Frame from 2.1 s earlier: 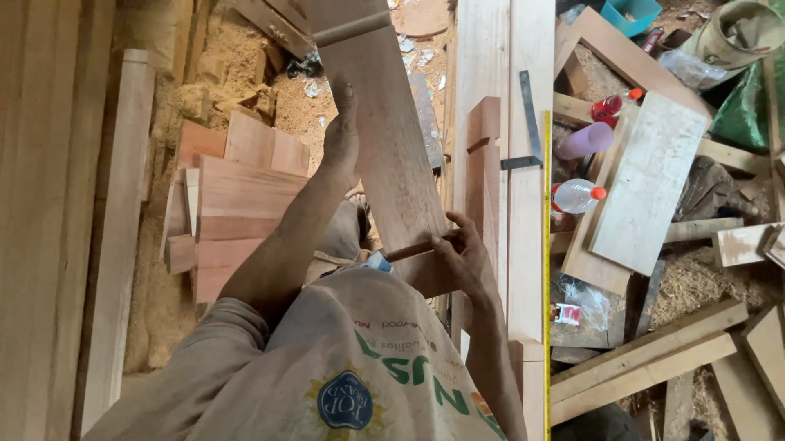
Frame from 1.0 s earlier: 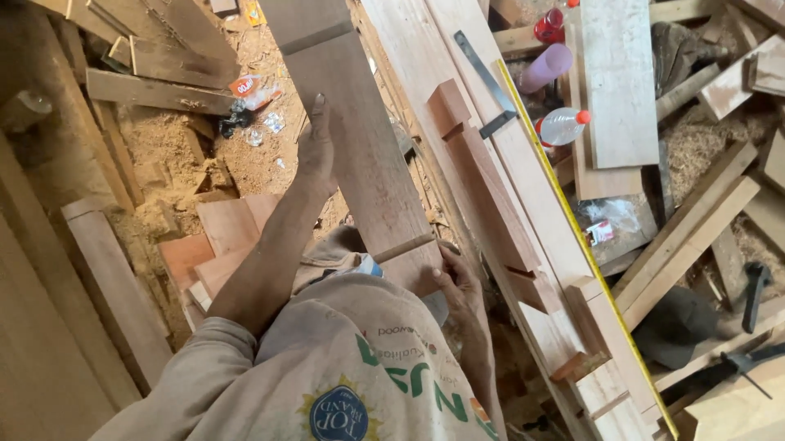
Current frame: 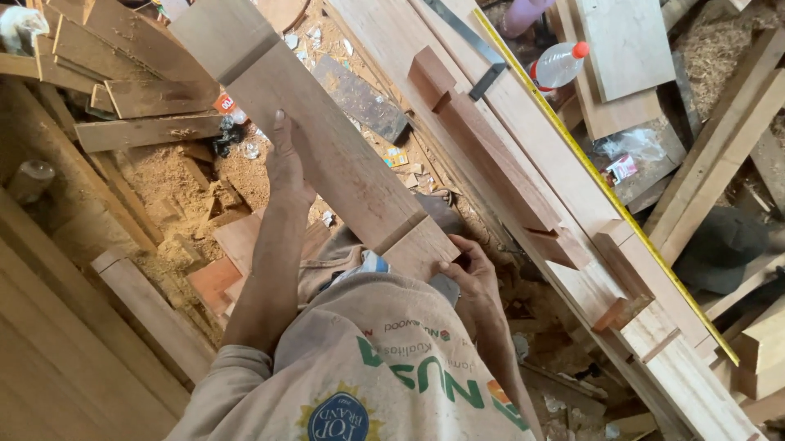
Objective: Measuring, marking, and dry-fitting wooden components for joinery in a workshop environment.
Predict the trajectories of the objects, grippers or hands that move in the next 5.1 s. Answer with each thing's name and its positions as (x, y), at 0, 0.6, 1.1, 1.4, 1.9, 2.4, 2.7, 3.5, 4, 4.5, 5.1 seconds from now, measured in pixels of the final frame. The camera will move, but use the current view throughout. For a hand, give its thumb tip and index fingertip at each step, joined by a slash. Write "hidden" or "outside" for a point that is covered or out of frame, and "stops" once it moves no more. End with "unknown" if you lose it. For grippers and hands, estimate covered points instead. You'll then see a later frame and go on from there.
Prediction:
pale wide board with two grooves: (325, 141) (311, 138) (289, 153) (307, 152) (329, 151) (347, 121) (398, 115) (436, 120) (340, 92) (334, 104) (531, 133)
reddish notched board: (497, 162) (497, 162) (497, 162) (497, 162) (497, 162) (497, 162) (497, 162) (497, 162) (497, 162) (497, 162) (474, 155)
left hand: (277, 114)/(292, 126) (263, 112)/(282, 116) (226, 124)/(286, 125) (240, 118)/(285, 116) (269, 119)/(307, 112) (301, 106)/(337, 98) (329, 107)/(377, 101) (400, 124)/(409, 139) (387, 134)/(399, 131) (366, 132)/(396, 124) (429, 73)/(442, 85)
right hand: (436, 265)/(452, 237) (449, 257)/(444, 235) (457, 281)/(444, 274) (432, 269)/(428, 251) (421, 265)/(421, 245) (407, 257)/(417, 215) (433, 202)/(439, 188) (440, 184)/(448, 187) (394, 233)/(404, 199) (404, 226)/(430, 178) (542, 208)/(575, 197)

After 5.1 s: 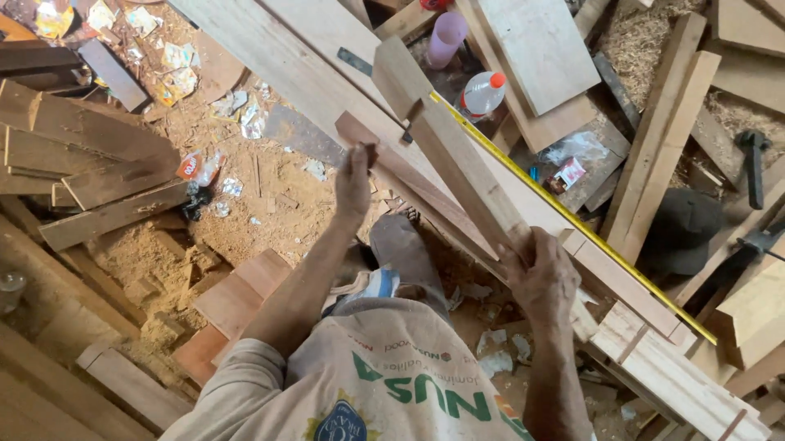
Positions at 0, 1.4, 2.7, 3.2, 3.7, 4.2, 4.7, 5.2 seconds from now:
pale wide board with two grooves: (472, 178) (463, 212) (458, 210) (461, 211) (478, 216) (468, 213) (463, 207) (464, 206)
reddish notched board: (429, 196) (419, 224) (420, 218) (423, 218) (443, 230) (435, 222) (427, 216) (426, 212)
left hand: (358, 144)/(376, 147) (376, 132)/(364, 120) (369, 133)/(355, 122) (375, 139)/(360, 126) (414, 177)/(406, 161) (417, 184)/(410, 163) (386, 149)/(371, 122) (372, 133)/(359, 117)
right hand: (499, 251)/(529, 234) (543, 298)/(547, 301) (493, 267)/(508, 268) (482, 266)/(485, 266) (539, 289)/(562, 296) (513, 271)/(521, 271) (530, 284)/(549, 289) (539, 284)/(552, 290)

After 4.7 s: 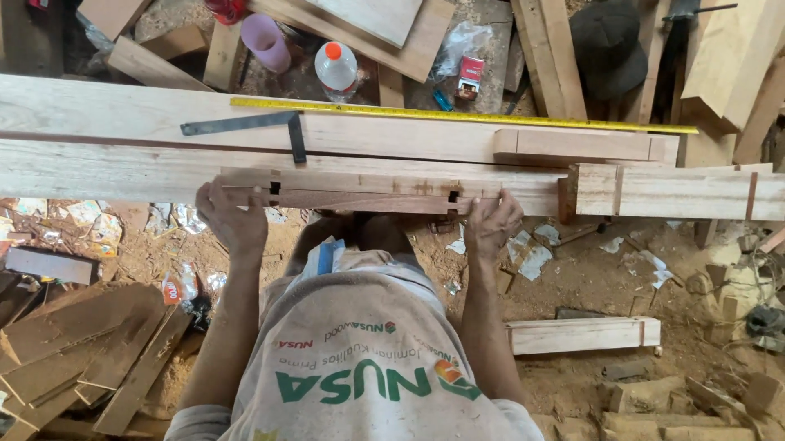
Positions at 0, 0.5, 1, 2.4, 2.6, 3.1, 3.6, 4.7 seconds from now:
left hand: (258, 189)/(225, 179) (239, 185)/(217, 181) (235, 184)/(216, 180) (265, 200)/(249, 189) (280, 212)/(259, 196) (285, 207)/(260, 195) (281, 215)/(267, 205) (284, 211)/(267, 193)
right hand: (474, 200)/(494, 191) (476, 197)/(496, 191) (476, 197)/(495, 190) (493, 201)/(513, 191) (486, 198)/(504, 190) (474, 197)/(498, 188) (478, 200)/(499, 192) (480, 200)/(498, 190)

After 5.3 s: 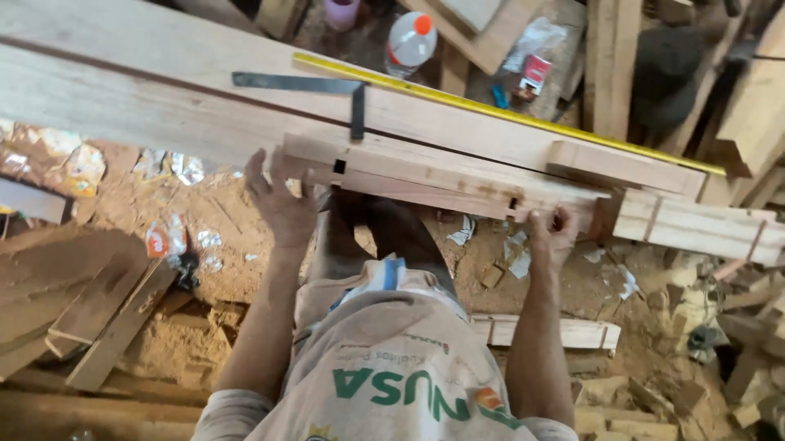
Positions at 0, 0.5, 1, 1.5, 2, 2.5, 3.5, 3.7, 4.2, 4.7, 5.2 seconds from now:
reddish notched board: (424, 195) (425, 191) (433, 190) (425, 191) (424, 191) (429, 192) (428, 192) (428, 190) (421, 192) (420, 188) (434, 182)
left hand: (312, 167)/(282, 149) (301, 153)/(287, 141) (294, 146)/(287, 143) (303, 144)/(295, 144) (300, 143)/(294, 145) (322, 157)/(305, 146) (363, 173)/(353, 166) (363, 172)/(355, 166) (358, 170)/(350, 166) (356, 168)/(345, 158) (362, 166)/(352, 155)
right hand: (537, 211)/(560, 208) (510, 215)/(522, 205) (505, 207)/(512, 202) (508, 209)/(518, 205) (507, 208)/(516, 204) (510, 208)/(519, 205) (509, 208)/(517, 206) (509, 210)/(517, 208) (505, 208)/(513, 207) (497, 203)/(504, 200) (503, 196)/(510, 196)

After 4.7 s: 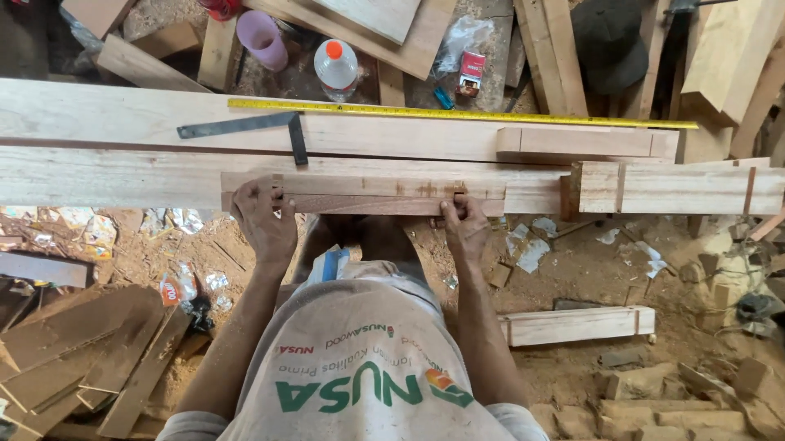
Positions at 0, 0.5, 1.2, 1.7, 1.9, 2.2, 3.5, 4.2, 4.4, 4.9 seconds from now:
narrow wooden rail with scored ends: (584, 142) (584, 142) (584, 142) (584, 142) (584, 142) (584, 142) (566, 129) (564, 114) (565, 97) (352, 168)
short red pencil: hidden hidden hidden hidden hidden hidden (426, 397) (462, 358) (472, 338) (503, 230)
left hand: (294, 199)/(280, 193) (297, 196)/(284, 188) (275, 221)/(252, 209) (313, 179)/(293, 160) (361, 197)/(352, 179) (370, 224)/(366, 208) (515, 149)/(515, 120) (504, 124)/(514, 102) (526, 131)/(531, 99) (334, 235)/(307, 207)
right hand: (441, 204)/(450, 199) (444, 196)/(452, 195) (557, 137)/(562, 140) unknown

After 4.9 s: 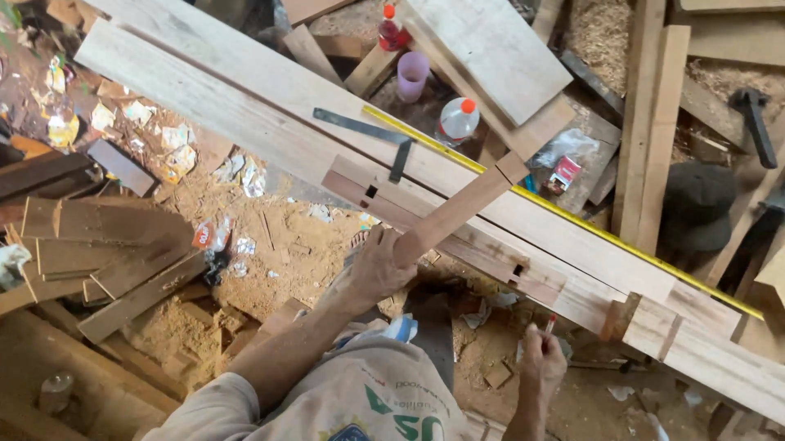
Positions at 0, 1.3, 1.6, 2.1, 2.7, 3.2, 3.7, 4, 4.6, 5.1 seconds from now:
narrow wooden rail with scored ends: (448, 218) (328, 192) (324, 188) (322, 187) (323, 187) (267, 171) (281, 181) (292, 179) (258, 149) (221, 134)
short red pencil: (549, 326) (366, 177) (370, 175) (365, 174) (364, 179) (431, 245) (492, 276) (518, 294) (495, 317) (467, 317)
left hand: (414, 264)/(405, 233) (311, 203)/(303, 187) (307, 207)/(298, 186) (304, 207)/(294, 179) (318, 226)/(303, 187) (276, 208)/(250, 180) (287, 205)/(266, 179) (292, 205)/(278, 173) (268, 174)/(247, 146) (241, 152)/(214, 142)
right hand: (533, 329)/(528, 336) (345, 190)/(358, 183) (348, 190)/(361, 181) (346, 190)/(359, 181) (353, 195)/(363, 183) (430, 252)/(433, 247) (481, 283)/(482, 280) (505, 298)/(505, 295) (479, 318)/(480, 320) (450, 320)/(454, 322)

